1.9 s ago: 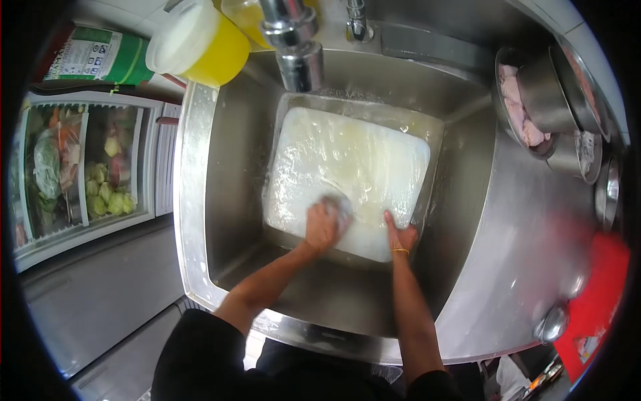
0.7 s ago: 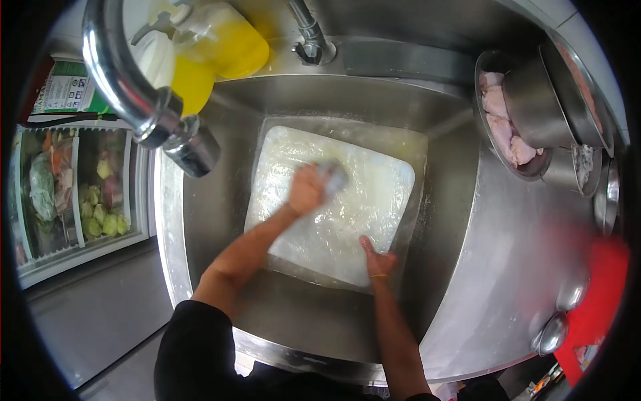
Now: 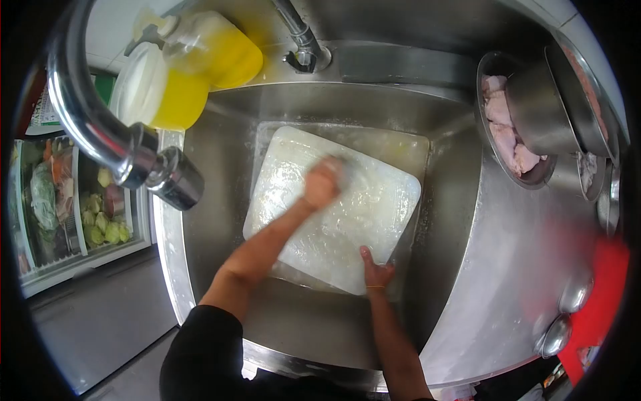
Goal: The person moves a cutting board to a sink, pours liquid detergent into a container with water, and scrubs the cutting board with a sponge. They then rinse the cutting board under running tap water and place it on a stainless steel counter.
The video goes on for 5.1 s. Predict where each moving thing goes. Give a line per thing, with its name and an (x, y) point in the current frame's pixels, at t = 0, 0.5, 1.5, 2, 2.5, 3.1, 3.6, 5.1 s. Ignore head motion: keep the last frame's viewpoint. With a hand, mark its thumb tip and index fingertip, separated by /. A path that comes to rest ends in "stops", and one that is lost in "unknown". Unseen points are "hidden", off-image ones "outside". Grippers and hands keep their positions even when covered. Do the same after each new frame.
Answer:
blue-green sponge: (338, 170) (279, 138) (407, 197) (339, 163) (289, 160) (281, 191) (279, 222) (251, 210)
left hand: (319, 163)/(319, 148) (296, 145)/(285, 129) (397, 214)/(412, 195) (342, 173)/(347, 157) (294, 174)/(286, 148) (285, 199)/(269, 183) (283, 233)/(273, 215) (258, 225)/(252, 204)
right hand: (363, 247)/(374, 249) (362, 246)/(371, 251) (375, 219)/(390, 213) (365, 219)/(386, 214) (364, 220)/(384, 215) (366, 216)/(385, 214) (366, 217)/(386, 213) (373, 214)/(389, 209)

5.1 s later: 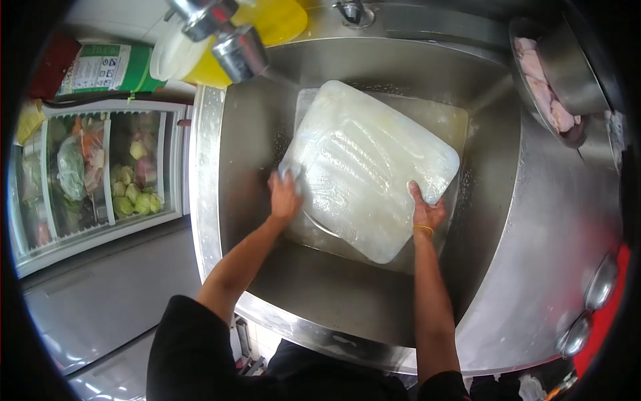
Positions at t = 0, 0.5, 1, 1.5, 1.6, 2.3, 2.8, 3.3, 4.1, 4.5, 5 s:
blue-green sponge: (289, 174) (320, 185) (290, 197) (319, 210) (282, 181) (386, 243) (431, 144) (445, 129) (429, 147) (386, 143) (317, 183)
left hand: (296, 190)/(291, 168) (320, 188)/(318, 178) (302, 203)/(293, 190) (318, 219)/(317, 197) (296, 193)/(290, 175) (375, 246)/(393, 240) (422, 152)/(437, 132) (430, 150)/(451, 137) (417, 163)/(433, 152) (380, 167)/(395, 152) (322, 193)/(317, 173)
right hand: (414, 182)/(429, 179) (414, 179)/(426, 179) (413, 177)/(424, 177) (413, 177)/(425, 175) (413, 178)/(426, 177) (414, 179)/(428, 181) (440, 183)/(423, 176) (461, 189)/(426, 177) (450, 182)/(416, 178) (418, 169)/(419, 190) (420, 168)/(424, 192)

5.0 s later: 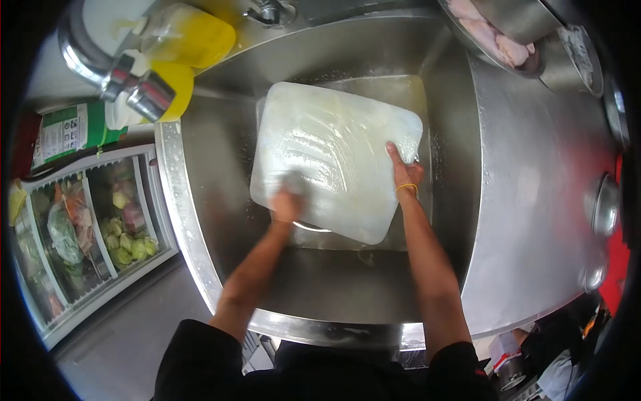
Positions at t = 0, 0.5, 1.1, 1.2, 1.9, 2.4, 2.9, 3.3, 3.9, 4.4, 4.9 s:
blue-green sponge: (292, 184) (327, 180) (310, 158) (259, 135) (270, 103) (298, 149) (318, 167) (283, 162) (347, 108) (257, 183) (314, 193)
left hand: (300, 193)/(290, 175) (327, 189)/(317, 173) (293, 156)/(283, 136) (268, 138)/(257, 122) (281, 105)/(268, 92) (309, 153)/(294, 144) (322, 169)/(309, 150) (290, 166)/(279, 153) (344, 111)/(339, 95) (265, 182)/(248, 165) (322, 194)/(314, 177)
right hand: (387, 143)/(399, 165) (386, 143)/(398, 166) (385, 145)/(395, 161) (385, 145)/(394, 157) (380, 147)/(392, 147) (390, 139)/(394, 142) (390, 135)/(392, 145) (389, 136)/(394, 147) (384, 137)/(398, 145) (385, 137)/(396, 146) (380, 136)/(401, 139)

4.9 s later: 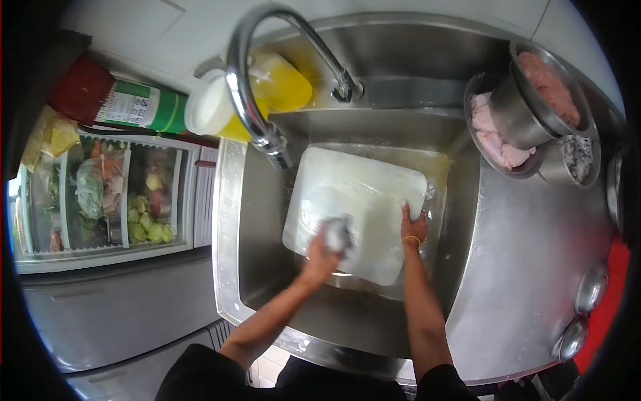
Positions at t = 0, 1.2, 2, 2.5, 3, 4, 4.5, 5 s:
white cutting board: (355, 214) (353, 211) (357, 215) (364, 231) stops
blue-green sponge: (338, 235) (213, 99) stops
left hand: (348, 237)/(345, 223) (355, 211)/(366, 219) (316, 207)/(293, 195) (339, 228)/(324, 209) (363, 214)/(373, 214) (361, 221)/(372, 224) stops
right hand: (402, 202)/(419, 207) (354, 214)/(357, 212) (387, 238)/(409, 232) (401, 249)/(421, 243) outside/(403, 365) outside unknown

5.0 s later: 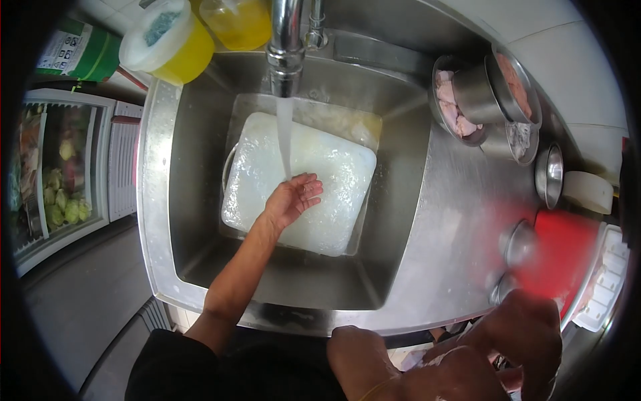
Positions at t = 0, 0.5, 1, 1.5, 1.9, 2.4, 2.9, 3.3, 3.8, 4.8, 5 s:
left hand: (305, 175)/(315, 175) (310, 177)/(320, 178) (327, 193)/(329, 197) (343, 221)/(337, 218) (342, 228)/(336, 223) (331, 214)/(324, 212) (330, 161)/(326, 169) (300, 192)/(298, 197) (294, 206)/(293, 210) stops
right hand: (524, 380)/(539, 370) (513, 400)/outside (339, 351)/(265, 266) (205, 297)/(195, 263) (196, 289)/(186, 256) (257, 165)/(268, 157) (326, 193)/(341, 162) unknown

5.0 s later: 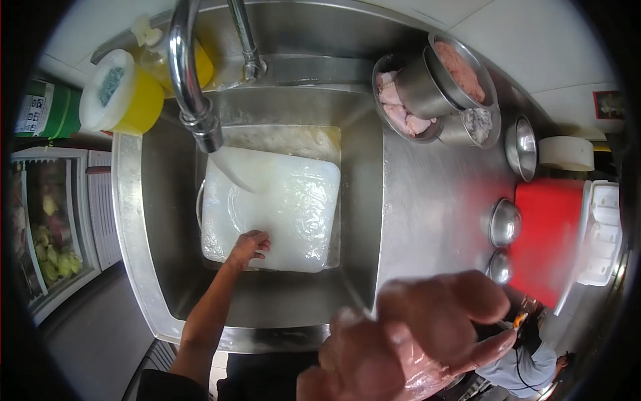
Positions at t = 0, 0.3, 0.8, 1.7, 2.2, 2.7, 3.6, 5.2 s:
left hand: (266, 232)/(267, 236) (266, 234)/(267, 237) (268, 235)/(270, 239) (268, 231)/(270, 234) (266, 221)/(270, 224) (232, 161)/(249, 159) (253, 209)/(260, 214) (283, 189)/(277, 171)
right hand: (517, 354)/(518, 328) (511, 358)/(524, 337) (534, 348)/(561, 325) (535, 359)/outside (520, 304)/(485, 281) (212, 167)/(217, 155) outside (301, 208)/(311, 188)

